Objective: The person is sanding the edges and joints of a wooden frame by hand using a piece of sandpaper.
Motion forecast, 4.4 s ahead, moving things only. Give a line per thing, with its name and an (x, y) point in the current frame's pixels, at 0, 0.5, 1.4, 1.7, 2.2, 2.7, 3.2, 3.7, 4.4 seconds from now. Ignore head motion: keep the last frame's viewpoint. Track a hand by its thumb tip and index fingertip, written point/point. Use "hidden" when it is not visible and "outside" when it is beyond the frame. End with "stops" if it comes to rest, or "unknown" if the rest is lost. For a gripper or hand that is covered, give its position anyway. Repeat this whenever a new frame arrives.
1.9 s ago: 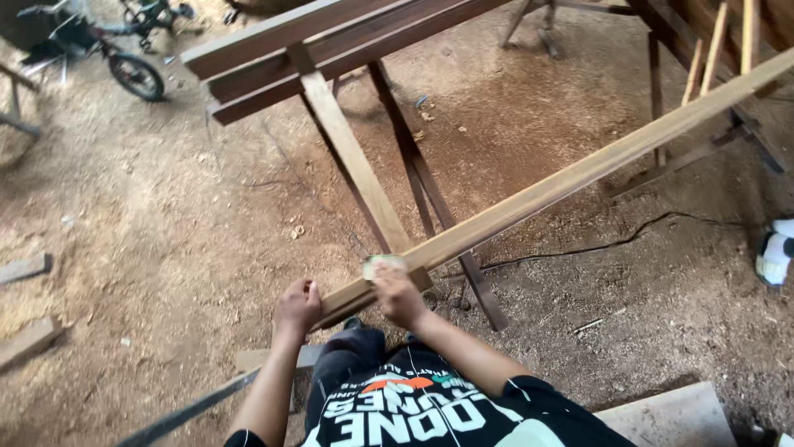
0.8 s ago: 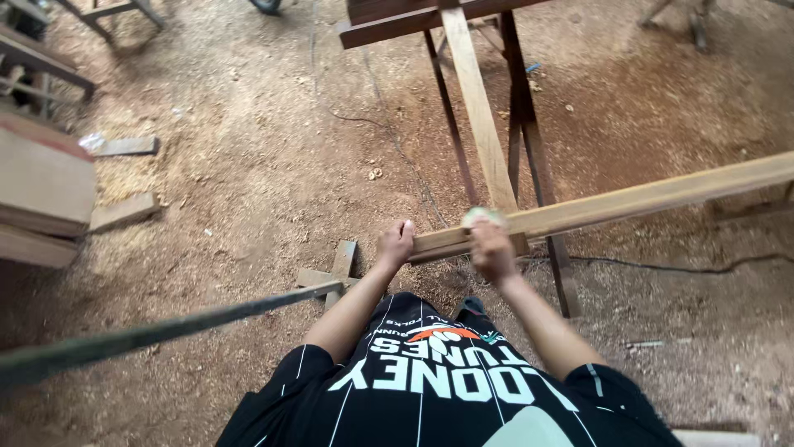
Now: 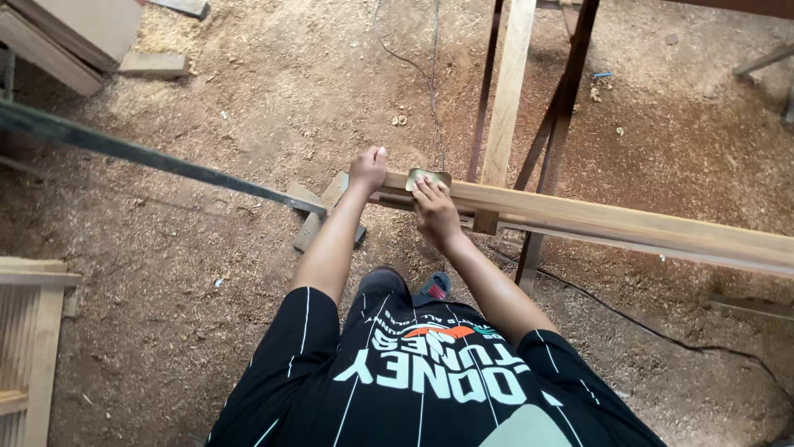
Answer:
folded piece of sandpaper: (428, 181) (442, 180) (392, 168) (432, 176) (405, 177) (394, 178) (379, 172) (426, 177) (518, 189)
left hand: (383, 149)/(382, 156) (379, 147)/(381, 155) (382, 150)/(388, 161) (381, 152)/(387, 163) (370, 145)/(383, 161) (367, 143)/(384, 157) (346, 140)/(363, 142) (409, 160)/(411, 146) (424, 175)/(421, 165)
right hand: (421, 202)/(418, 188) (429, 197)/(429, 184) (378, 180)/(379, 171) (413, 186)/(417, 177) (393, 190)/(394, 180) (388, 191)/(389, 181) (373, 185)/(371, 173) (411, 187)/(408, 178) (496, 190)/(492, 200)

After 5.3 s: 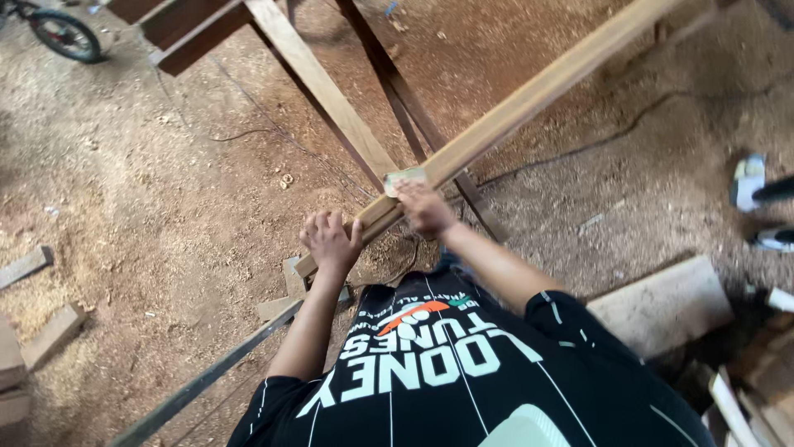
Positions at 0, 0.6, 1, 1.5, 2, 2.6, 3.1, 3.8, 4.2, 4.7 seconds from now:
folded piece of sandpaper: (406, 183) (441, 159) (449, 142) (459, 137) (468, 126) (473, 124) (485, 116) (505, 114) (495, 116) (507, 103)
left hand: (358, 222)/(341, 216) (398, 194)/(384, 198) (396, 189)/(384, 188) (397, 188)/(386, 199) stops
right hand: (402, 193)/(396, 188) (437, 167)/(434, 172) (440, 154)/(437, 150) (449, 146)/(445, 145) (457, 143)/(457, 131) (463, 134)/(460, 131) (473, 123)/(470, 126) (500, 120)/(490, 127) (485, 116)/(481, 125) (496, 104)/(491, 111)

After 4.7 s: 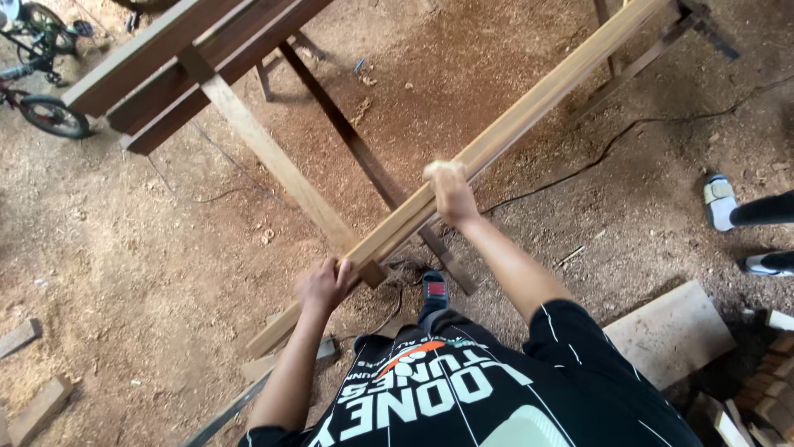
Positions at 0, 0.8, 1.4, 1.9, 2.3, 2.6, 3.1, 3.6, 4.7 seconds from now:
folded piece of sandpaper: (445, 171) (470, 159) (446, 173) (420, 193) (463, 150) (439, 174) (479, 143) (491, 134) (489, 136)
left hand: (347, 260)/(336, 266) (352, 259)/(339, 266) (350, 258)/(337, 269) (350, 259)/(338, 267) (350, 251)/(339, 254) (395, 216)/(390, 212) (437, 167)/(428, 167) (443, 162)/(432, 171) (443, 170)/(430, 174)
right hand: (434, 173)/(432, 178) (458, 175)/(451, 167) (446, 180)/(439, 179) (411, 220)/(404, 204) (447, 169)/(442, 159) (438, 189)/(432, 185) (471, 154)/(469, 153) (484, 148)/(479, 154) (486, 148)/(482, 149)

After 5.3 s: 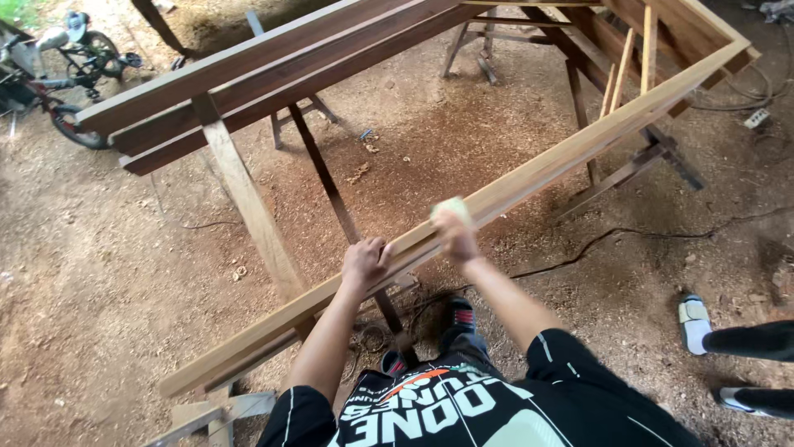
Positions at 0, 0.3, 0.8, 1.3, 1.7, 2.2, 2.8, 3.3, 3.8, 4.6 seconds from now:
folded piece of sandpaper: (450, 212) (463, 202) (469, 191) (471, 193) (492, 177) (535, 152) (529, 150) (537, 144) (490, 178) (480, 198)
left hand: (392, 246)/(382, 250) (390, 249)/(381, 250) (388, 241)/(380, 242) (419, 214)/(417, 213) (430, 203)/(426, 202) (427, 202)/(422, 201) (430, 203)/(426, 205) (439, 199)/(435, 199) stops
right hand: (438, 216)/(439, 231) (451, 210)/(445, 212) (464, 191)/(460, 206) (466, 195)/(461, 200) (485, 185)/(475, 190) (522, 164)/(517, 171) (515, 165)/(511, 167) (521, 154)/(514, 162) (488, 199)/(479, 187) (485, 208)/(467, 197)

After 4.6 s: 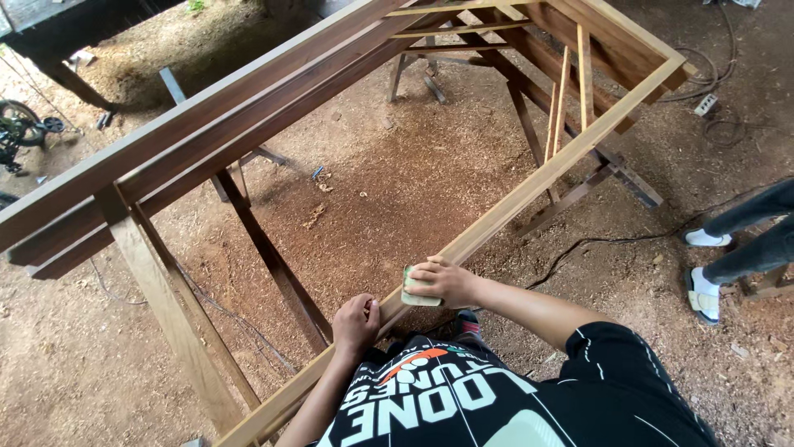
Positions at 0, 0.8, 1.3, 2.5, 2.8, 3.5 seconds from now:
folded piece of sandpaper: (421, 287) (405, 284) (463, 227) (430, 264) (457, 229) (457, 236)
right hand: (428, 296)/(406, 290) (395, 307)/(387, 297) (448, 235)/(446, 236) (425, 277)/(421, 276) (446, 240)/(445, 240) (450, 249)/(451, 255)

